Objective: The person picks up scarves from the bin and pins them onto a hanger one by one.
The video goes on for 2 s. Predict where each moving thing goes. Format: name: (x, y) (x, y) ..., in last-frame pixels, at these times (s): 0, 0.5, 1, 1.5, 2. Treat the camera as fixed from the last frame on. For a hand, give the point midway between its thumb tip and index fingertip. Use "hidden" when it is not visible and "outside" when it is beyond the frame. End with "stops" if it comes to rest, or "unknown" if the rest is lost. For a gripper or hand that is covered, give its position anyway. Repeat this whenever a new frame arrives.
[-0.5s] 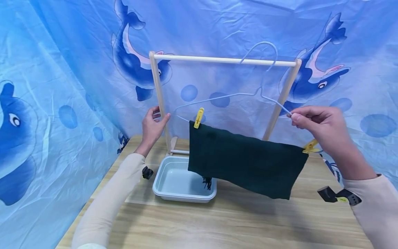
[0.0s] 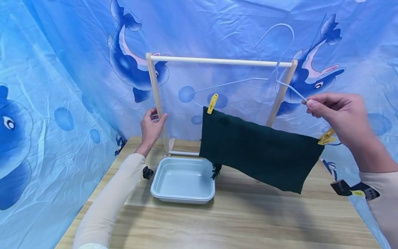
light blue hanger with dark green scarf and yellow clothespins: (259, 140) (266, 130) (260, 124) (250, 129) (243, 137)
right hand: (305, 102) (305, 91) (294, 82) (278, 93) (267, 104)

